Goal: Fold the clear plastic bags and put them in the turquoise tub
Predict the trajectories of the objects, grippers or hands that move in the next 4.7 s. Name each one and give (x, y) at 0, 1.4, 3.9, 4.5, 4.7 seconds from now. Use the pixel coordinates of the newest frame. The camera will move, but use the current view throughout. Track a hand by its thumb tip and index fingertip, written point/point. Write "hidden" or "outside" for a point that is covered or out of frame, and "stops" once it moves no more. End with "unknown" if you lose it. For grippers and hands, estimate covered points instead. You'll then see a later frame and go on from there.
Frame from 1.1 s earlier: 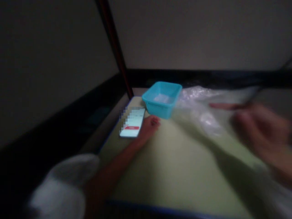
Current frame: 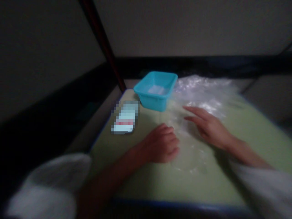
clear plastic bag: (182, 140) (179, 151) (191, 149) (188, 151) (189, 150)
left hand: (179, 148)/(172, 148) (177, 141)/(174, 124) (155, 117)/(174, 129) (172, 152)/(177, 134) (173, 154)/(177, 135)
right hand: (199, 126)/(183, 121) (179, 189)/(162, 184) (201, 112)/(199, 116) (188, 143)/(175, 138) (204, 122)/(197, 115)

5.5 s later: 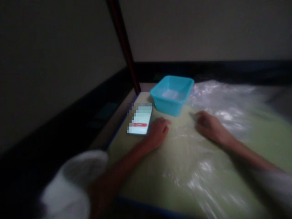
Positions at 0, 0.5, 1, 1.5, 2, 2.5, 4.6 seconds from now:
clear plastic bag: (194, 161) (194, 160) (191, 163) (189, 163) (190, 164) (191, 165) (199, 144)
left hand: (166, 128)/(171, 126) (170, 127)/(172, 119) (183, 143)/(183, 131) (170, 141)/(171, 127) (181, 148)/(182, 129) (177, 157)/(173, 133) (186, 169)/(195, 152)
right hand: (198, 125)/(195, 118) (208, 130)/(203, 122) (198, 164)/(188, 137) (196, 173)/(190, 141) (195, 172)/(190, 138) (199, 173)/(192, 140) (222, 148)/(214, 145)

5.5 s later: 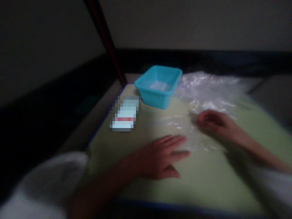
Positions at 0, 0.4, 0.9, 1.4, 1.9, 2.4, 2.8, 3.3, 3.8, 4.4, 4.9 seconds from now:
clear plastic bag: (188, 134) (186, 136) (182, 151) (182, 156) stops
left hand: (182, 182)/(189, 154) (181, 166)/(181, 149) (199, 202)/(200, 181) (186, 174)/(192, 164) (184, 170)/(188, 163) (165, 132)/(170, 122) (170, 145)/(181, 142) (171, 145)/(181, 143) (172, 145)/(181, 143) (167, 144)/(170, 147) (166, 145)/(167, 147)
right hand: (199, 123)/(200, 122) (198, 125)/(191, 123) (194, 138)/(182, 132) (194, 128)/(185, 118) (198, 120)/(193, 115) (193, 133)/(184, 126) (193, 133)/(187, 132) (191, 137)/(183, 133) (190, 137)/(184, 135) (198, 145)/(196, 148) (216, 195)/(210, 189)

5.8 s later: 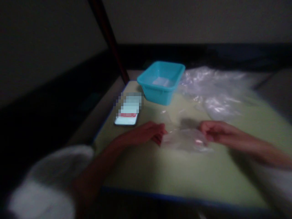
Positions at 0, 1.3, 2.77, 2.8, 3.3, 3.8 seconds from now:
clear plastic bag: (183, 134) (182, 129) (183, 127) (183, 127) (181, 127) (180, 128)
left hand: (167, 126)/(168, 141) (171, 134)/(167, 135) (169, 137)/(165, 113) (169, 136)/(165, 113) (174, 136)/(176, 121) (174, 140)/(171, 119)
right hand: (204, 141)/(207, 142) (200, 134)/(200, 129) (200, 132)/(199, 122) (200, 132)/(199, 122) (189, 137)/(184, 120) (190, 143)/(188, 119)

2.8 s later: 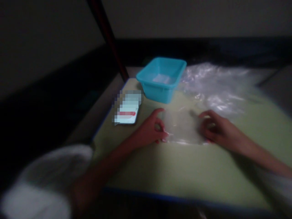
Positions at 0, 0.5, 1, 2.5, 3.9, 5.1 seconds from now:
clear plastic bag: (183, 126) (181, 126) (181, 126) (185, 123) (181, 139) (180, 138)
left hand: (170, 135)/(165, 111) (174, 134)/(176, 119) (174, 139)/(172, 118) (170, 138)/(177, 129) (168, 119)/(166, 119) (165, 115)/(163, 118)
right hand: (202, 130)/(200, 120) (190, 136)/(185, 118) (191, 142)/(189, 117) (211, 133)/(204, 134) (196, 128)/(201, 129) (197, 123)/(202, 131)

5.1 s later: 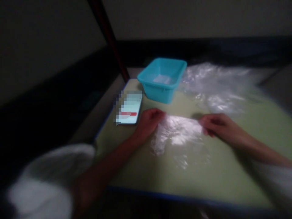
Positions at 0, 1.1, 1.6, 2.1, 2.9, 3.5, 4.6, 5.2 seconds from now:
clear plastic bag: (181, 137) (182, 138) (180, 140) (183, 138) (182, 138) (177, 130) (178, 123) (181, 121)
left hand: (165, 115)/(164, 118) (164, 121)/(158, 104) (158, 113)/(156, 108) (169, 124)/(169, 121) (170, 127)/(170, 125) (165, 122)/(165, 121) (158, 118)/(158, 113) (191, 142)/(186, 121)
right hand: (198, 123)/(203, 131) (207, 143)/(217, 150) (201, 145)/(186, 118) (211, 153)/(208, 154) (216, 152)/(206, 151) (207, 138)/(196, 136) (198, 120)/(193, 116) (187, 131)/(183, 115)

